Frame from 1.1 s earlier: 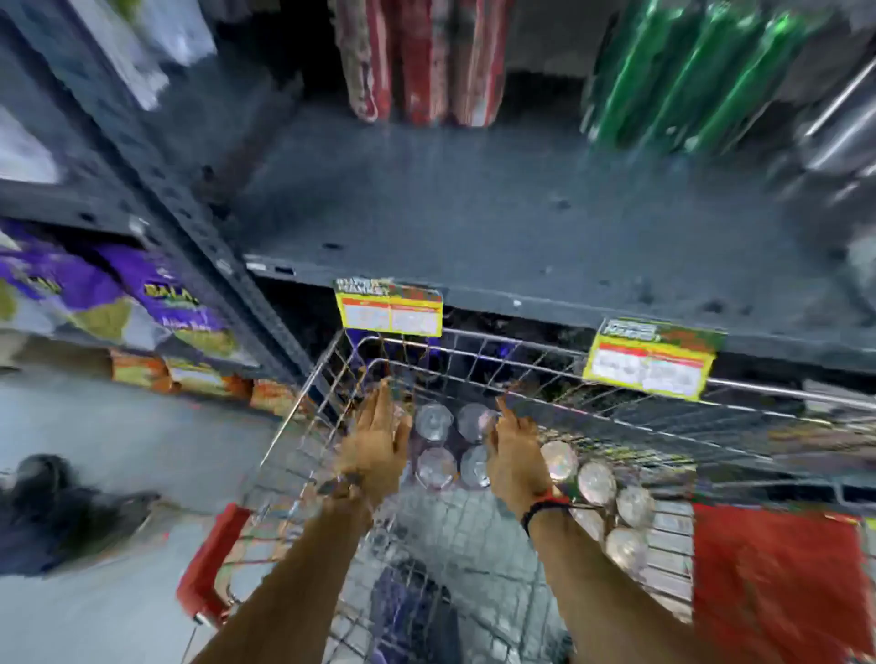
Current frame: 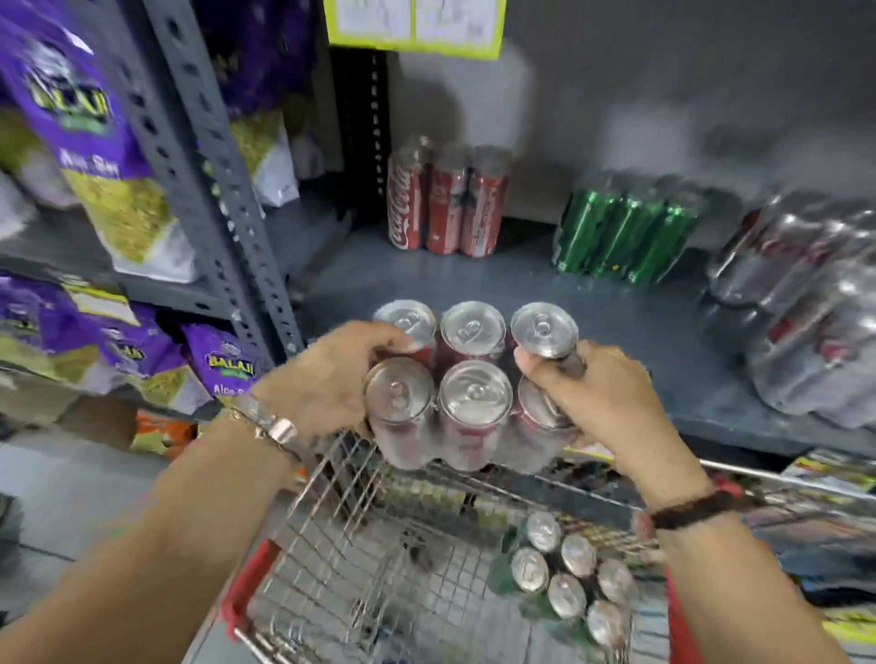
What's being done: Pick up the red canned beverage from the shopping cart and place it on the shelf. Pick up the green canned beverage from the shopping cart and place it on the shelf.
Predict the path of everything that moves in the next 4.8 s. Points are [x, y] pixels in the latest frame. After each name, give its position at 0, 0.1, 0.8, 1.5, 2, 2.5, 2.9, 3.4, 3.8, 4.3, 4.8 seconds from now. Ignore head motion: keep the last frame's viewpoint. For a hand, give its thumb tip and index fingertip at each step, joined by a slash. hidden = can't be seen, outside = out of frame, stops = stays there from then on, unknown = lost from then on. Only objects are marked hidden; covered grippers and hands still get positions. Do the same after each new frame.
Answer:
six-pack of red cola cans: [469, 386] [462, 333] [419, 268] [407, 264] stops
six-pack of green soda cans: [568, 582] [568, 582] [568, 582] [573, 571] [611, 547] [686, 336] [631, 288] [617, 294] [648, 317] [647, 320] [658, 316]
left hand: [420, 347]/[423, 362] [412, 277]/[424, 298] [365, 225]/[369, 229] [555, 564]/[535, 523] [580, 543]/[588, 539] [631, 286]/[631, 294] [610, 239]/[615, 246] [572, 363]/[540, 327] [595, 382]/[566, 340] [590, 379]/[564, 344] [565, 372]/[534, 318]
right hand: [513, 345]/[541, 371] [503, 284]/[530, 313] [496, 227]/[518, 235] [595, 588]/[612, 584] [650, 560]/[655, 571] [736, 289]/[740, 302] [667, 243]/[665, 255] [634, 358]/[655, 330] [654, 391]/[692, 353] [654, 394]/[687, 362] [716, 373]/[747, 358]

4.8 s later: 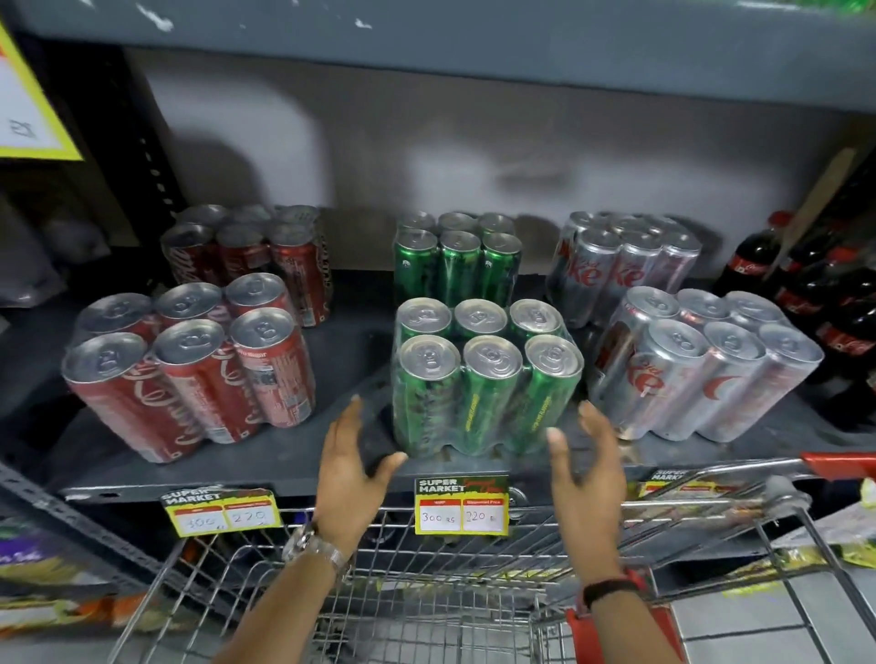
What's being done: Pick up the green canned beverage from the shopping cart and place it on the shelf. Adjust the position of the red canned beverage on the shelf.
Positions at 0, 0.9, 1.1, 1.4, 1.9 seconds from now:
six-pack of red cola cans: [194, 367] [224, 375] stops
left hand: [403, 454]/[361, 398] [185, 454]/[150, 407] [188, 460]/[153, 407] [184, 459]/[151, 415] [183, 461]/[155, 416]
right hand: [545, 427]/[572, 402] [258, 449]/[301, 407] [251, 453]/[302, 405] [249, 454]/[299, 412] [244, 461]/[296, 417]

